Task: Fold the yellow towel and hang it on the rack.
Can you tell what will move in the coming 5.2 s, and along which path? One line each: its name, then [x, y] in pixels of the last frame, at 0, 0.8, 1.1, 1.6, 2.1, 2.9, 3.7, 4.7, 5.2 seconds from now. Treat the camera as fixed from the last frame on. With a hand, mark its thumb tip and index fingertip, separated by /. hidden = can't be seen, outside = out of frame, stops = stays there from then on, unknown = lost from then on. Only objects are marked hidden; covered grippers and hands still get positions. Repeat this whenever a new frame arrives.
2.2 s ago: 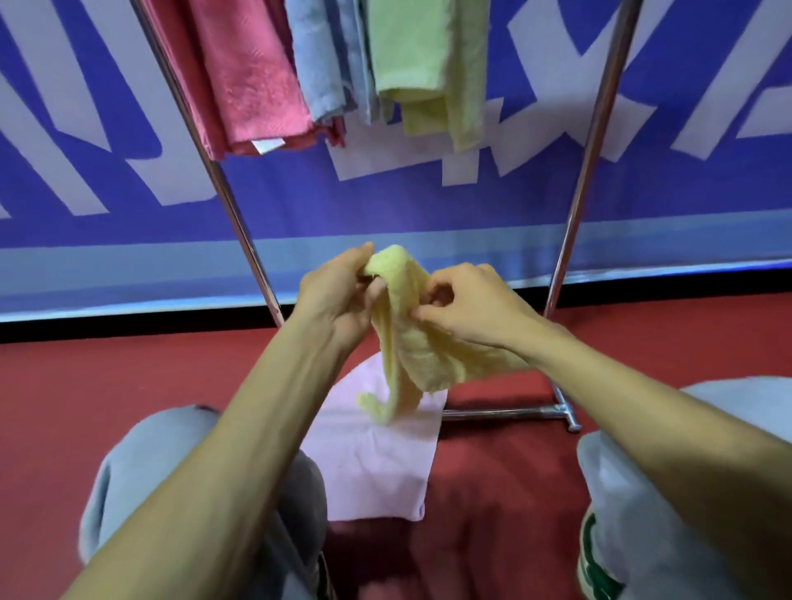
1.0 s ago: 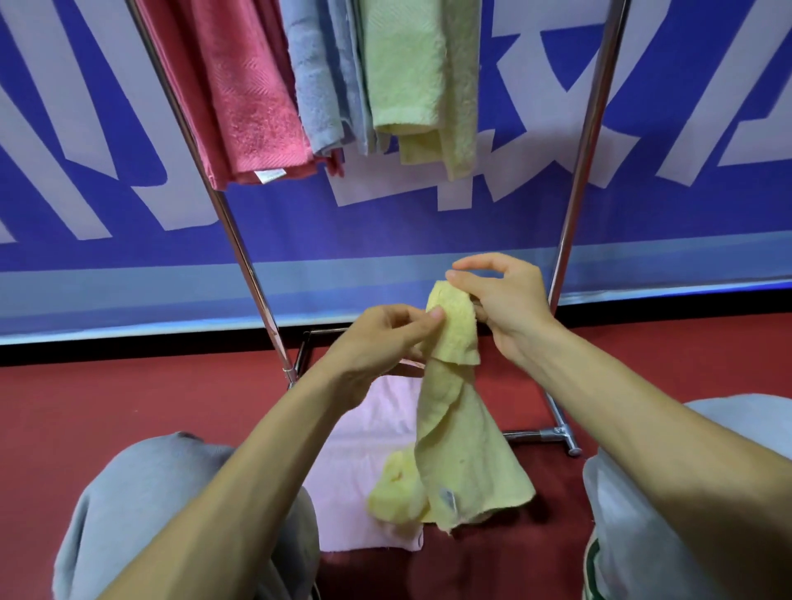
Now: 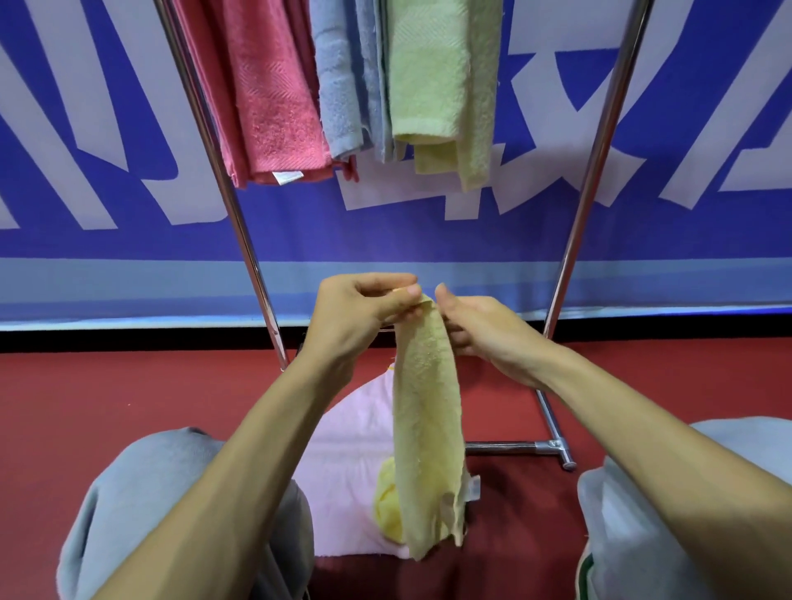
yellow towel: [428, 433] [410, 398] [402, 402] [412, 392] [426, 421] [444, 425] [425, 412] [421, 401] [427, 278]
left hand: [421, 292]/[416, 280] [328, 251]/[334, 266] [301, 267]/[309, 264] [345, 263]/[357, 261] [408, 293]/[423, 309] [444, 295]/[453, 295] [427, 276]/[445, 290] [365, 258]/[367, 263] outside/[320, 9]
right hand: [424, 293]/[416, 331] [456, 384]/[479, 386] [474, 385]/[473, 388] [486, 345]/[465, 337] [435, 321]/[435, 319] [443, 292]/[447, 305] [435, 340]/[442, 343] [490, 292]/[493, 287] outside

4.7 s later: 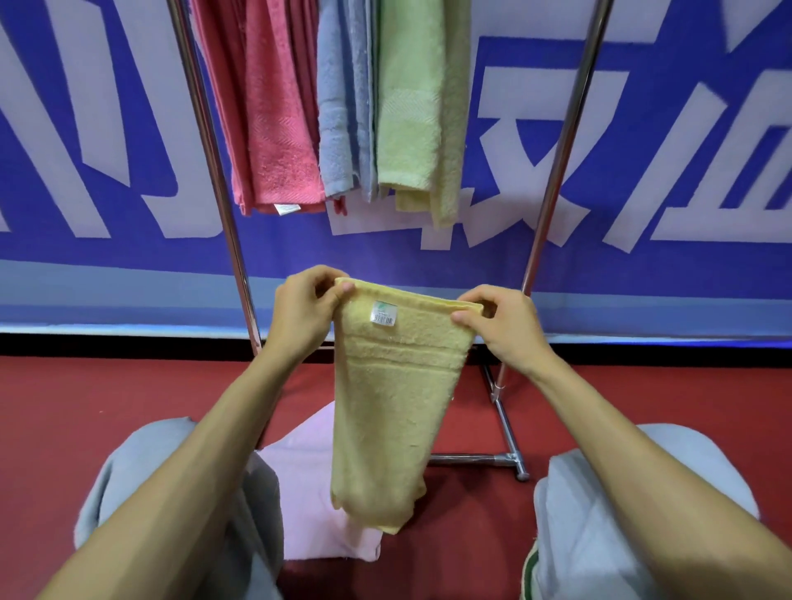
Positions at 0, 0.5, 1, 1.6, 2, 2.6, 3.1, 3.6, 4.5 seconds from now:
yellow towel: [391, 402] [399, 300] [428, 178] [415, 316] [407, 406] [399, 430] [405, 437] [418, 423] [410, 303]
left hand: [350, 281]/[351, 285] [321, 87]/[329, 97] outside [338, 137]/[346, 144] [362, 292]/[369, 298] [399, 317]/[399, 317] [421, 352]/[395, 305] [410, 352]/[392, 285] [416, 141]/[405, 165]
right hand: [451, 314]/[453, 310] [481, 95]/[474, 97] outside [479, 143]/[473, 150] [455, 306]/[454, 309] [417, 327]/[412, 328] [416, 322]/[413, 338] [440, 331]/[431, 330] [451, 142]/[452, 148]

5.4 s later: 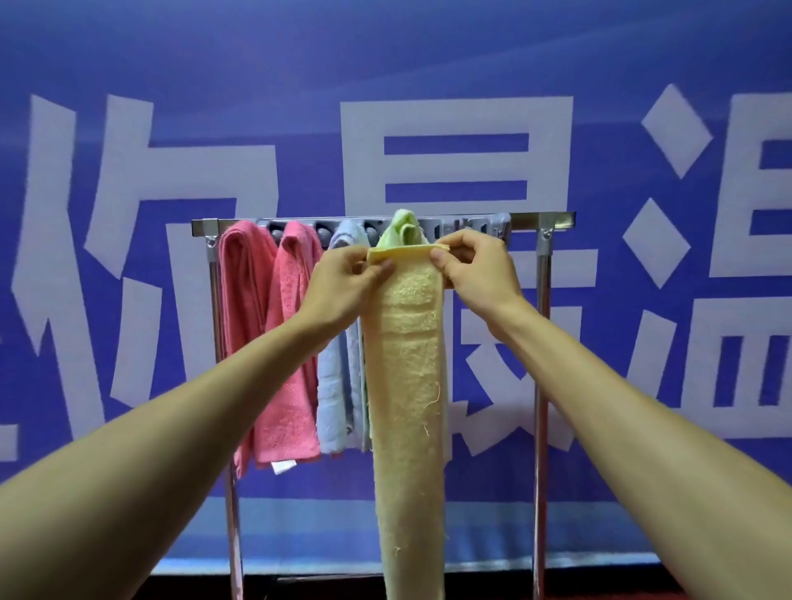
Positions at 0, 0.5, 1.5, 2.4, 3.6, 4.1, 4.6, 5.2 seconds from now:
yellow towel: [408, 427] [416, 540] outside outside outside outside outside outside
left hand: [390, 261]/[391, 271] [392, 350]/[403, 353] [389, 595]/outside [387, 575]/[381, 587] outside [373, 571]/[376, 577] [383, 592]/[356, 541] outside/[406, 592]
right hand: [429, 252]/[427, 250] [426, 376]/[430, 418] [413, 578]/[417, 593] [443, 565]/[398, 597] [460, 566]/[452, 578] [408, 586]/outside [416, 597]/[407, 586] [440, 579]/[430, 576]

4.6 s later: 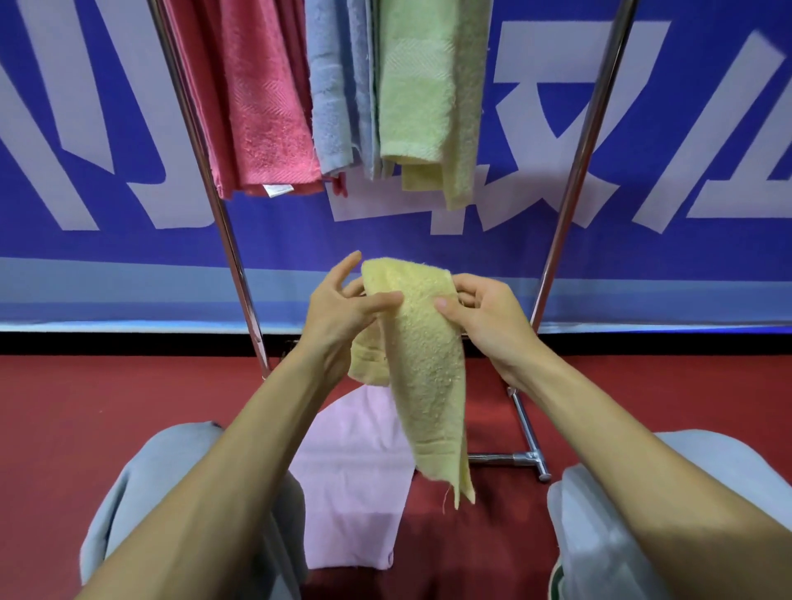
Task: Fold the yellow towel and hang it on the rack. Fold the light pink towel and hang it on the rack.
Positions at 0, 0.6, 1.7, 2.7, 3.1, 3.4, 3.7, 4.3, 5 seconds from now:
yellow towel: [423, 359] [441, 378] [493, 178] outside outside outside [492, 127] stops
left hand: [401, 294]/[370, 259] [427, 306]/[422, 304] [498, 72]/[513, 84] outside outside outside outside [446, 210]/[464, 201] [358, 499]/[366, 500]
right hand: [435, 301]/[425, 293] [460, 289]/[450, 287] [546, 117]/[511, 130] outside outside outside outside [504, 194]/[490, 198] [404, 490]/[406, 499]

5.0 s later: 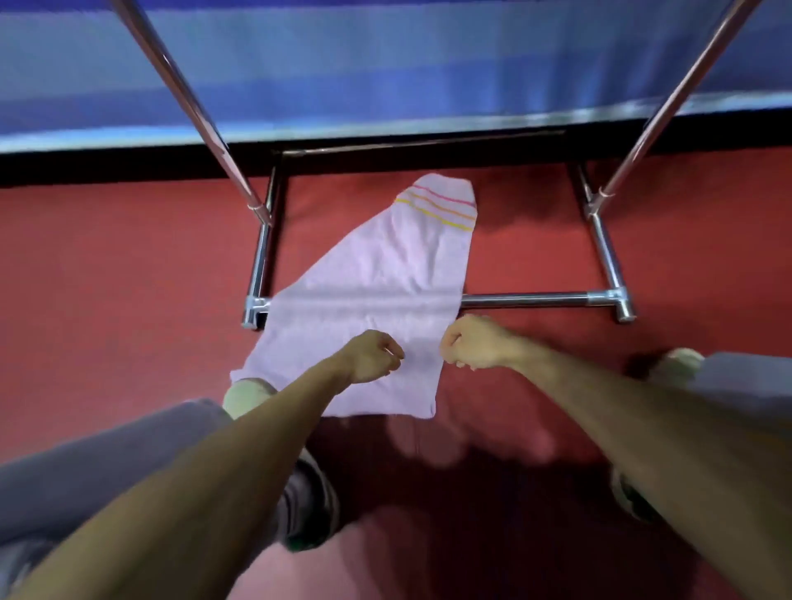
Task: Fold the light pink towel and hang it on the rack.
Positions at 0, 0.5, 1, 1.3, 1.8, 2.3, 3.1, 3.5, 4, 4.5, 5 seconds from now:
light pink towel: [377, 303] [378, 304] [396, 281] [433, 292] [509, 188] [556, 279] [504, 279] [456, 226] [415, 258] [473, 207] [546, 233]
left hand: [392, 361]/[402, 360] [403, 412]/[403, 405] [370, 299]/[383, 293] [409, 182]/[419, 163] outside [471, 123]/outside unknown
right hand: [451, 350]/[452, 358] [422, 399]/[422, 405] [430, 289]/[422, 290] [444, 261]/[475, 265] [660, 81]/[716, 64] outside [585, 144]/[601, 105] [539, 255]/[549, 243] [592, 201]/[591, 173] [629, 108]/[640, 73] outside

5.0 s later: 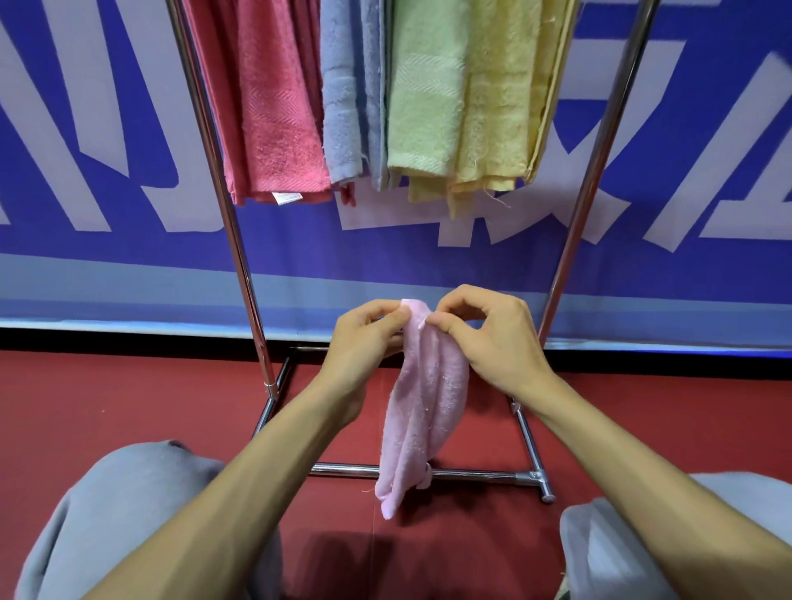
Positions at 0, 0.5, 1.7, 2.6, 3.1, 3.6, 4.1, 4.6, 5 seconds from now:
light pink towel: [421, 402] [428, 414] [388, 374] [444, 301] [418, 341] [428, 95] [449, 214] [447, 414] [429, 434]
left hand: [410, 312]/[423, 315] [430, 325]/[431, 327] [339, 264]/[346, 275] outside/[317, 29] [354, 103]/[351, 132] outside outside [388, 250]/[385, 269] [414, 296]/[411, 310]
right hand: [429, 314]/[438, 323] [428, 311]/[435, 325] [453, 305]/[467, 310] outside [512, 108]/[501, 115] outside outside [495, 258]/[493, 267] [460, 312]/[459, 315]

